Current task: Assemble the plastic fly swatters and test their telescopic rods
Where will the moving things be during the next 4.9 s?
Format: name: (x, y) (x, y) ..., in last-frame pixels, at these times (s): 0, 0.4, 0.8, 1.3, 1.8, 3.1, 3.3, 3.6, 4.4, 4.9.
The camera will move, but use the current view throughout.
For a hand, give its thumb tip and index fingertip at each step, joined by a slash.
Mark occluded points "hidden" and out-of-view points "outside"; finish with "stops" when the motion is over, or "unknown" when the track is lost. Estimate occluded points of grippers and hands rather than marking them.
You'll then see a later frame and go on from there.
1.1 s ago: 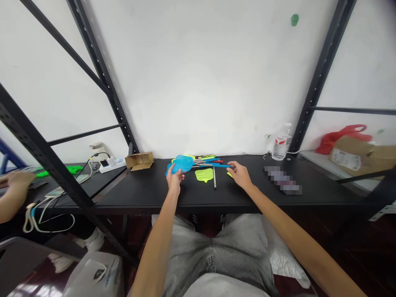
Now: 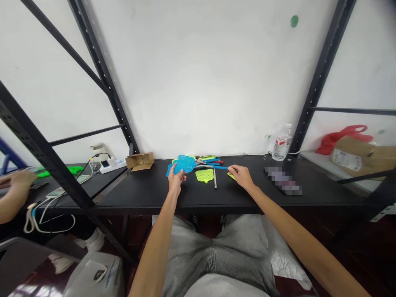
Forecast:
blue fly swatter: (198, 165) (199, 165) (196, 166) (197, 166) (199, 166) (191, 166) stops
left hand: (183, 170)/(175, 163) (184, 170)/(177, 163) (181, 170)/(175, 164) (183, 170)/(176, 164) (185, 170)/(177, 163) (179, 168)/(172, 164) (179, 168)/(174, 166) (183, 169)/(183, 168) (216, 177)/(212, 176) (220, 176)/(213, 175)

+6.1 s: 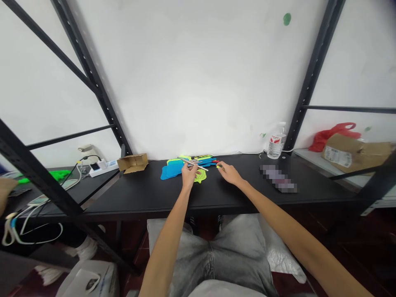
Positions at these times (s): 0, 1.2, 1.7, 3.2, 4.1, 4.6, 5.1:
telescopic metal rod: (196, 166) (191, 166) (192, 166) (191, 169) (186, 169) (185, 169) (190, 168)
yellow plastic handle grip: (219, 167) (213, 171) (213, 171) (211, 172) (206, 168) (205, 169) (209, 168)
left hand: (198, 164)/(195, 162) (197, 163)/(193, 164) (197, 164)/(194, 165) (196, 163)/(197, 174) (190, 162)/(190, 175) (192, 162)/(190, 175) (186, 162)/(187, 174)
right hand: (219, 167)/(217, 166) (210, 172)/(207, 169) (210, 172)/(207, 168) (209, 173)/(206, 168) (212, 168)/(211, 168) stops

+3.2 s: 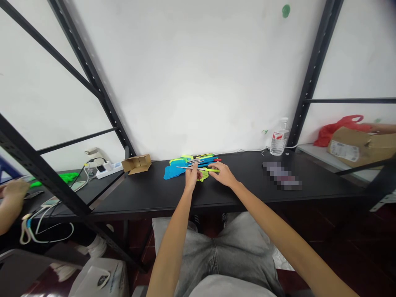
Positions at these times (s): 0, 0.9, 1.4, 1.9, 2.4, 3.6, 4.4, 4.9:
telescopic metal rod: (192, 168) (188, 168) (187, 168) (192, 168) (193, 166) (202, 167) (208, 156) (208, 158)
yellow plastic handle grip: (213, 171) (208, 166) (207, 167) (211, 167) (211, 166) (214, 172) (219, 164) (219, 167)
left hand: (198, 162)/(199, 173) (191, 162)/(192, 174) (194, 161)/(192, 174) (188, 161)/(189, 173) (185, 162)/(188, 172) (202, 164)/(201, 171) (204, 167)/(202, 163) (204, 173)/(200, 160)
right hand: (210, 172)/(208, 167) (214, 166)/(212, 166) (214, 166)/(213, 169) (212, 168)/(211, 167) (213, 167)/(213, 165) (210, 172)/(212, 175) (216, 164)/(216, 169) (215, 165)/(215, 169)

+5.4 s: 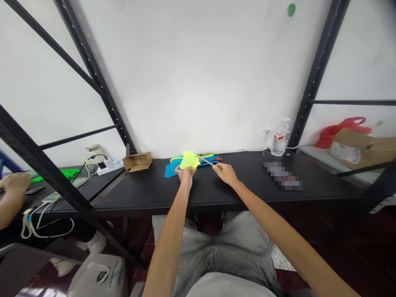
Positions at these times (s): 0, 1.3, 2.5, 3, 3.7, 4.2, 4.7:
yellow fly swatter head: (190, 161) (184, 162) (184, 162) (186, 160) (183, 161) stops
left hand: (192, 167)/(180, 164) (185, 166)/(175, 165) (186, 166)/(174, 163) (188, 166)/(176, 161) (185, 166)/(174, 162) stops

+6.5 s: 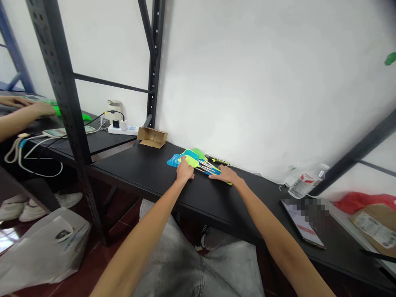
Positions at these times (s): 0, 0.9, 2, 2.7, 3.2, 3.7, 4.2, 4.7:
telescopic metal rod: (205, 169) (174, 166) (187, 166) (187, 167) (187, 167) (208, 173) (195, 170) (187, 167)
yellow fly swatter head: (191, 162) (181, 157) (196, 156) (196, 157) (196, 157) (216, 163) (198, 161) (188, 158)
bunch of colorful fly swatters: (200, 164) (183, 167) (190, 165) (187, 164) (193, 166) (209, 172) (201, 168) (197, 166)
green fly swatter: (204, 159) (192, 168) (196, 168) (192, 167) (215, 166) (214, 166) (203, 163) (208, 162)
left hand: (192, 168)/(186, 157) (181, 179)/(178, 171) (193, 183)/(190, 172) (192, 186)/(190, 173) (191, 186)/(195, 179) (214, 198)/(215, 183) (208, 192)/(204, 177) (199, 183)/(201, 176)
right hand: (209, 176)/(218, 170) (187, 172)/(192, 167) (188, 172)/(188, 169) (189, 174)/(188, 176) (211, 172)/(209, 171) (213, 177)/(215, 179) (203, 175)/(206, 172) (216, 173)/(212, 174)

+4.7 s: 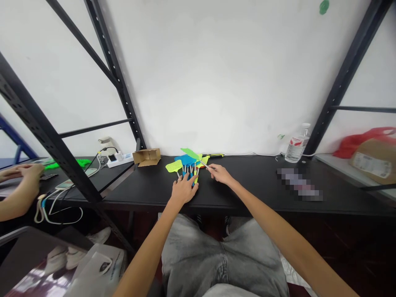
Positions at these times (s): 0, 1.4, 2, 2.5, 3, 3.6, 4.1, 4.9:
green fly swatter: (200, 162) (206, 166) (191, 163) (189, 166) (190, 168) stops
left hand: (197, 183)/(197, 176) (203, 161)/(205, 164) (179, 155)/(180, 158) (165, 160)/(167, 162) (161, 164)/(163, 166) (154, 166)/(158, 167) (153, 166)/(157, 167) (147, 168)/(153, 168)
right hand: (209, 169)/(206, 171) (223, 170)/(222, 170) (226, 171)/(224, 174) (232, 170)/(230, 172) (236, 171)/(236, 172) (238, 170)/(237, 173) stops

